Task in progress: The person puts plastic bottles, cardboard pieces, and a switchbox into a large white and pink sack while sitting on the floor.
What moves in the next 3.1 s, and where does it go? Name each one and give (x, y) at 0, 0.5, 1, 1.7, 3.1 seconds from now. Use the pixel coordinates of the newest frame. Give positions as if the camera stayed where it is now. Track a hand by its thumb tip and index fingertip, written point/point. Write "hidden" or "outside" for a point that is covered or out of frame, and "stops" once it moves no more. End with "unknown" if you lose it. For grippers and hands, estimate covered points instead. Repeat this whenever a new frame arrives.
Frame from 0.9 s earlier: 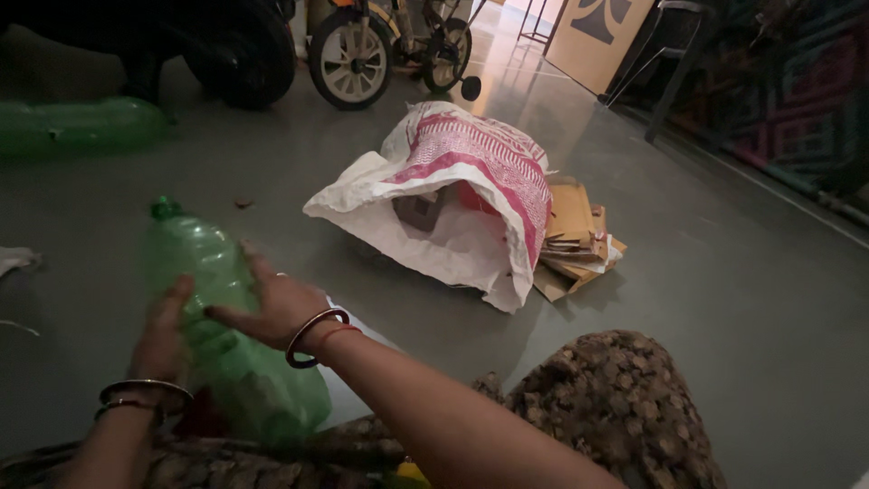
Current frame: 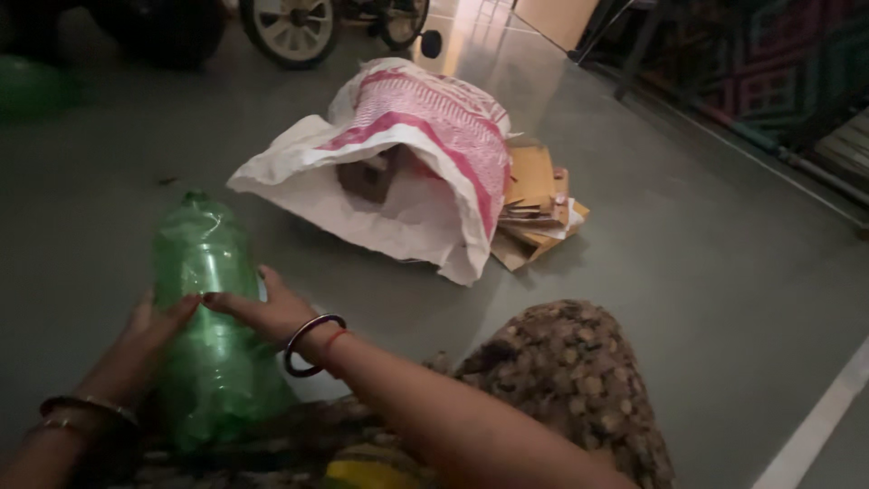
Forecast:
bunch of green plastic bottles: (213, 326) (311, 296) (374, 252) (416, 207) (441, 197)
white and pink woven sack: (396, 163) (396, 163) (396, 163) (396, 163) (417, 160)
left hand: (194, 289)/(171, 285) (294, 277)/(268, 269) (375, 228)/(349, 217) (425, 212)/(372, 177) (387, 179)/(393, 151)
right hand: (211, 304)/(253, 267) (325, 265)/(320, 260) (401, 221)/(401, 229) (454, 188)/(452, 205) (450, 186)/(466, 187)

